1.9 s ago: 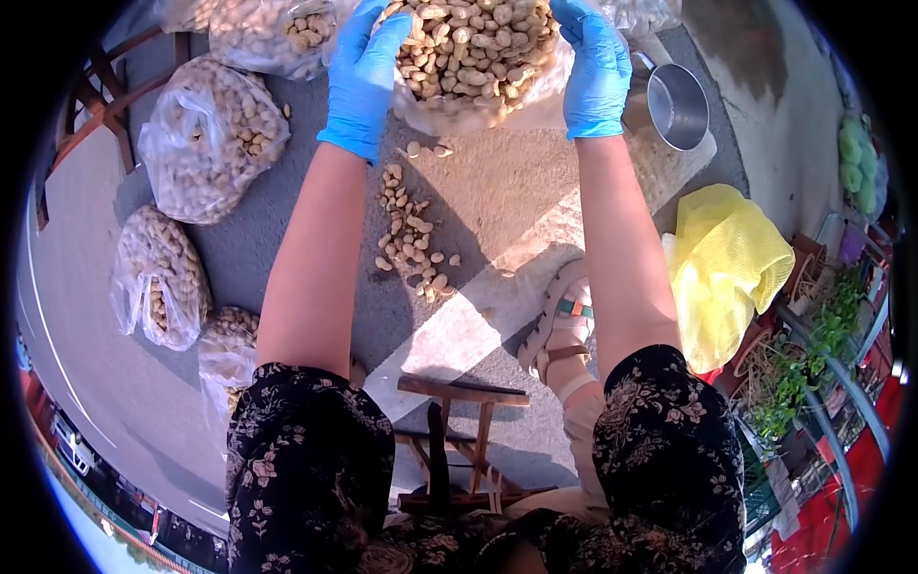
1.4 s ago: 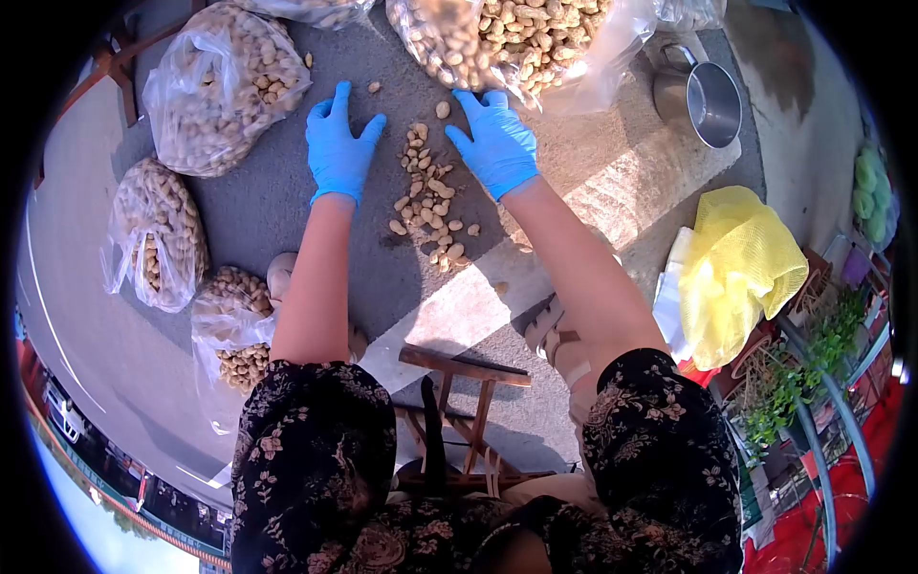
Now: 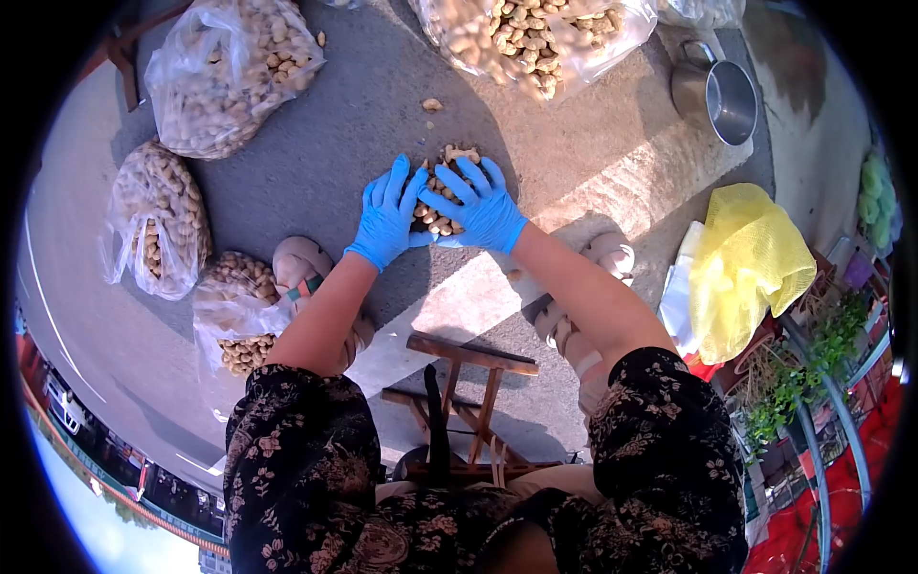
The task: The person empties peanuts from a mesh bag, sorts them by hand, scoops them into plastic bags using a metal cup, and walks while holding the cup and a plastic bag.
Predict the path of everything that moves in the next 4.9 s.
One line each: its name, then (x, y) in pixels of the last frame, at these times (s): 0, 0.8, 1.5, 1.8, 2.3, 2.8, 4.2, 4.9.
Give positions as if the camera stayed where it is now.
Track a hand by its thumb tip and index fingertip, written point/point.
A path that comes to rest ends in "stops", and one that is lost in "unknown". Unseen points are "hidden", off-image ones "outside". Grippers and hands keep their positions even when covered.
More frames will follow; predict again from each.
clear plastic bag of peanuts: (534, 32) (534, 32) (534, 32) (534, 32) (543, 1) outside (557, 26) (557, 26)
handful of loose peanuts: (443, 198) (433, 157) hidden hidden hidden hidden hidden hidden
left hand: (430, 232)/(423, 171) (418, 126)/(424, 114) outside (396, 23)/outside outside unknown
right hand: (438, 237)/(424, 193) (445, 131)/(430, 126) outside (611, 93)/(620, 50) (668, 62)/(660, 57) unknown

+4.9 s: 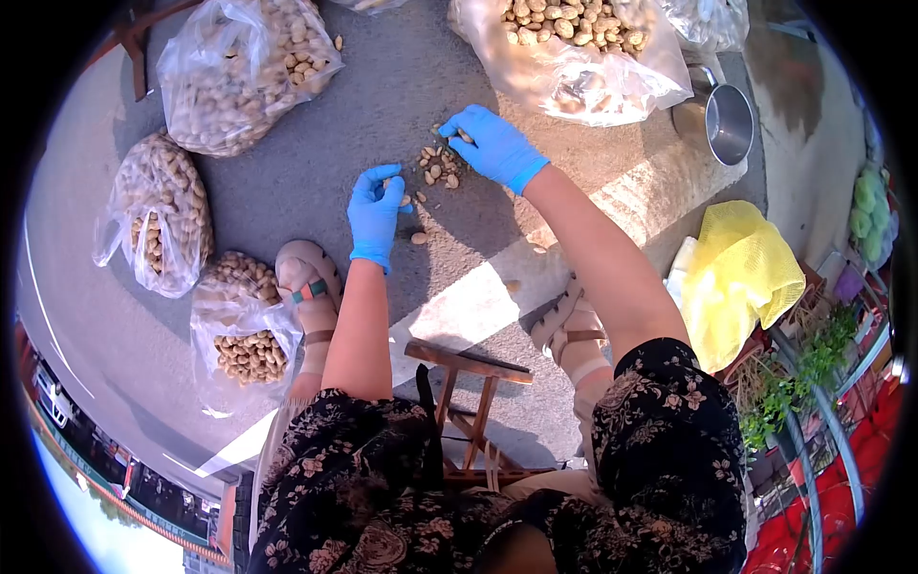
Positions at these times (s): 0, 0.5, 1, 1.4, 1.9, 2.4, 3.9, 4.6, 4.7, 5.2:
clear plastic bag of peanuts: (571, 49) (571, 49) (571, 49) (571, 49) (571, 49) (571, 49) (572, 12) (575, 30) (588, 28) (578, 25)
small handful of loose peanuts: (438, 168) (426, 177) (436, 179) (428, 180) (497, 188) (460, 186) hidden hidden hidden hidden
left hand: (397, 181)/(394, 171) (429, 201)/(414, 197) (413, 224)/(409, 223) (437, 246)/(426, 243) (422, 195)/(415, 187) (462, 179)/(462, 172) (393, 30)/(386, 26) (515, 11)/outside outside outside
right hand: (454, 140)/(448, 133) (438, 190)/(426, 173) (449, 184)/(443, 174) (449, 189)/(433, 180) (495, 189)/(487, 187) (473, 186)/(471, 181) (560, 54)/(540, 30) (726, 122)/(724, 123) (759, 121)/(750, 123) (736, 68)/(735, 81)

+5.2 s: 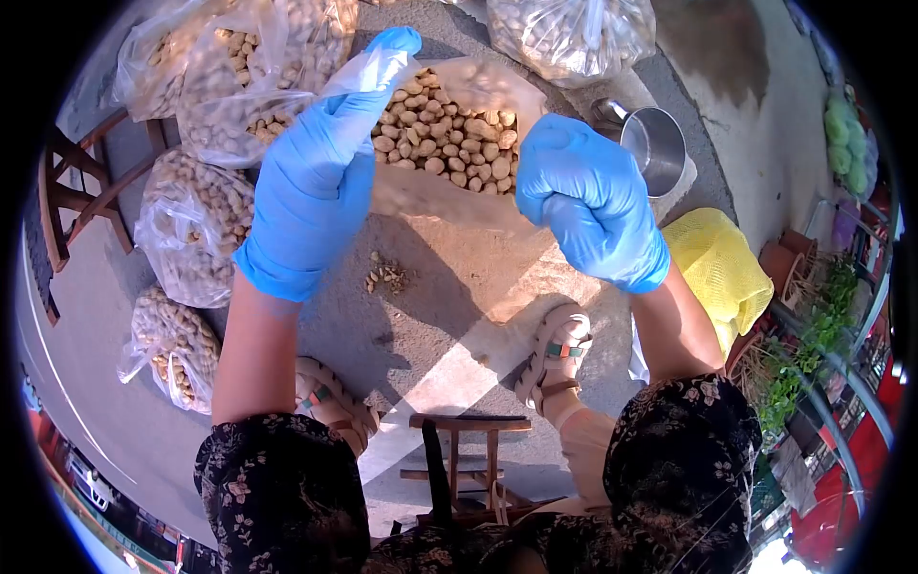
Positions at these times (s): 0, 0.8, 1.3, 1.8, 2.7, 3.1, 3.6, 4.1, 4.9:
clear plastic bag of peanuts: (448, 141) (453, 115) stops
metal cup with handle: (643, 149) (643, 149) (643, 149) (643, 149) (643, 149) (643, 149) (644, 152) (647, 202) outside
left hand: (360, 129)/(398, 74) outside (446, 507)/(452, 480) (465, 367)/(468, 352) (387, 353)/(393, 336) (365, 348)/(370, 314) (413, 327)/(418, 302) (422, 456)/(405, 408) outside
right hand: (552, 204)/(562, 210) outside (436, 403)/(431, 390) (472, 348)/(482, 331) (465, 368)/(463, 360) (445, 191)/(457, 171) (623, 205)/(638, 190) (669, 312)/(680, 300) unknown

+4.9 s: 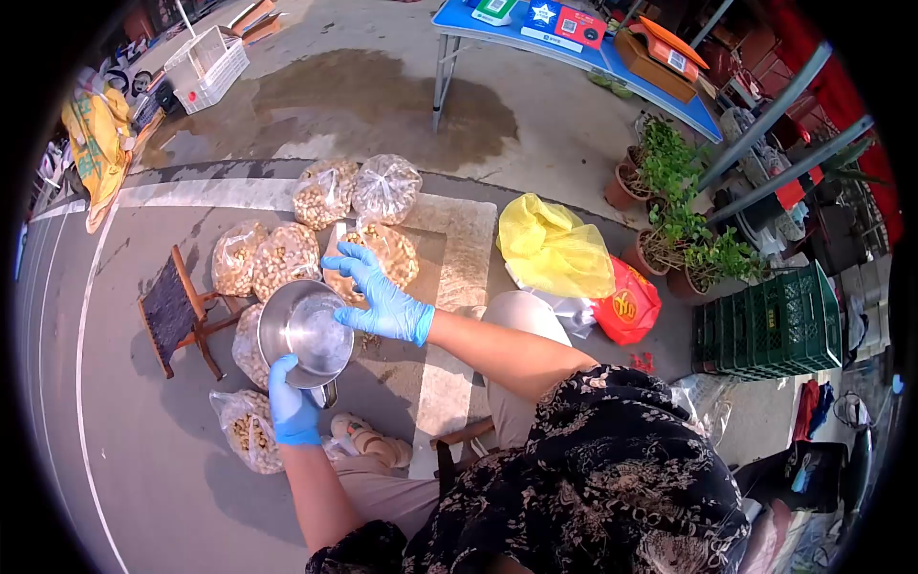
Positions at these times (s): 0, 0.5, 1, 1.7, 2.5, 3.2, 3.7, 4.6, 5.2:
metal cup with handle: (306, 333) (321, 272) (405, 229) (469, 215) (492, 259) (420, 228) (390, 241) (327, 289) (351, 266)
yellow mesh bag: (554, 250) (554, 250) (554, 250) (554, 250) (554, 250) (530, 234) (496, 227) stops
bundle of white plastic bags: (571, 311) (571, 311) (571, 311) (571, 311) (526, 276) (476, 262) (471, 279) (350, 278) (288, 278)
left hand: (290, 355)/(300, 337) (303, 275)/(309, 273) (392, 247)/(392, 244) (480, 236)/(484, 232) (495, 272)/(509, 278) (435, 248)/(444, 242) (407, 268)/(425, 255) (343, 325)/(350, 316) (339, 283)/(332, 284)
right hand: (339, 309)/(330, 272) (355, 239)/(365, 233) (454, 196)/(464, 195) (569, 221)/(558, 217) (521, 288)/(523, 291) (556, 248)/(554, 245) (482, 231)/(474, 225) (355, 304)/(367, 240) (360, 272)/(363, 276)

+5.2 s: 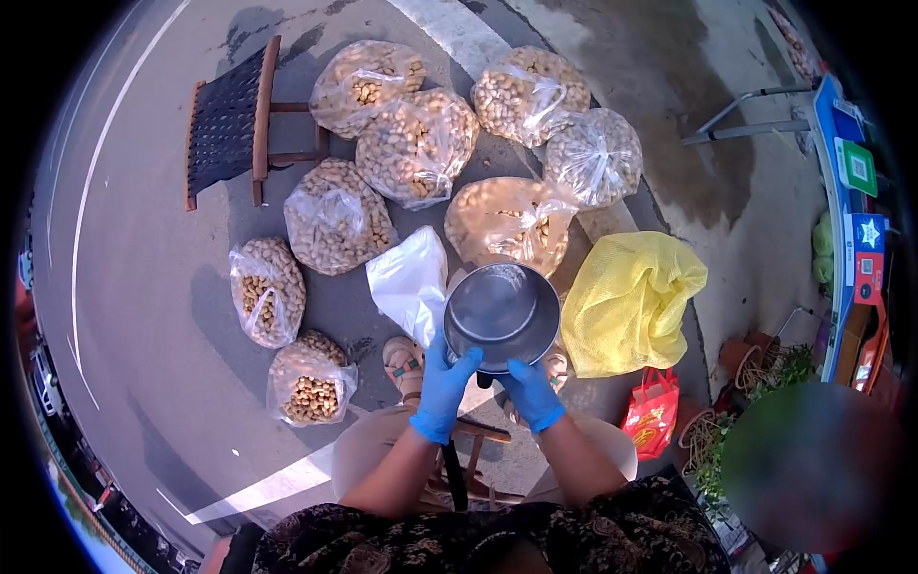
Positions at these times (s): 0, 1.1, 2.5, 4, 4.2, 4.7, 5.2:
metal cup with handle: (501, 317) (643, 497) hidden hidden hidden hidden hidden
bundle of white plastic bags: (410, 283) (478, 483) hidden hidden hidden hidden hidden
left hand: (473, 354)/(461, 323) outside/(548, 522) unknown
right hand: (506, 364)/(502, 335) (657, 561)/(627, 506) unknown

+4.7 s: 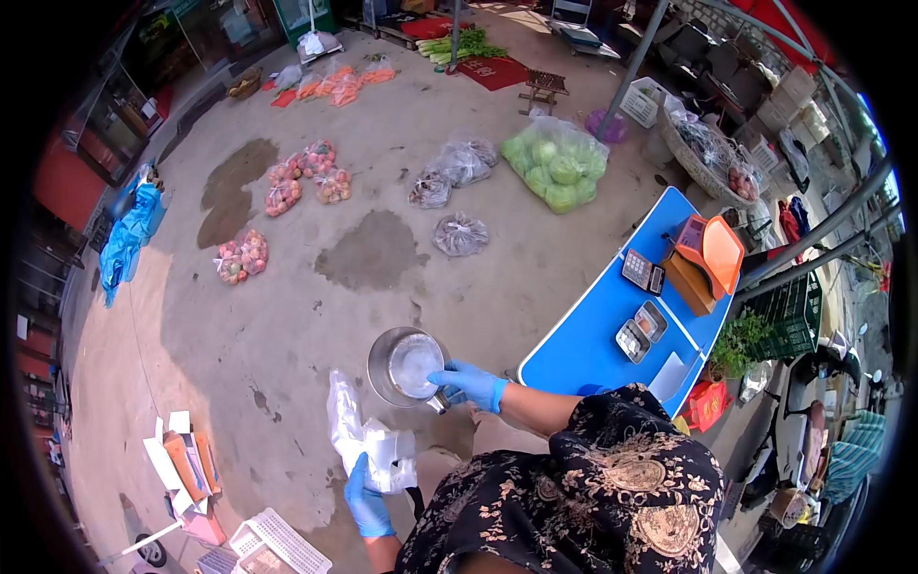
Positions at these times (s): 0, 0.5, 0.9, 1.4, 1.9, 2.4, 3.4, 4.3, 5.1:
metal cup with handle: (407, 366) (342, 260) (341, 207) (339, 109) (362, 71) (382, 37) (413, 15) (468, 11) (434, 6)
bundle of white plastic bags: (366, 438) (275, 298) (275, 220) (296, 125) (329, 82) (342, 37) (395, 2) (454, 1) outside
left hand: (361, 463)/(368, 449) (262, 316)/(276, 311) (259, 233)/(272, 231) (284, 129)/(293, 132) (315, 83)/(323, 85) (333, 38)/(340, 39) (381, 0)/(385, 4) outside/(443, 1) outside
right hand: (430, 377)/(428, 376) (352, 269)/(357, 283) (348, 212)/(347, 229) (348, 107)/(347, 121) (368, 70)/(364, 80) (385, 35)/(381, 43) (414, 13)/(414, 21) (468, 10)/(465, 16) (438, 4)/(435, 9)

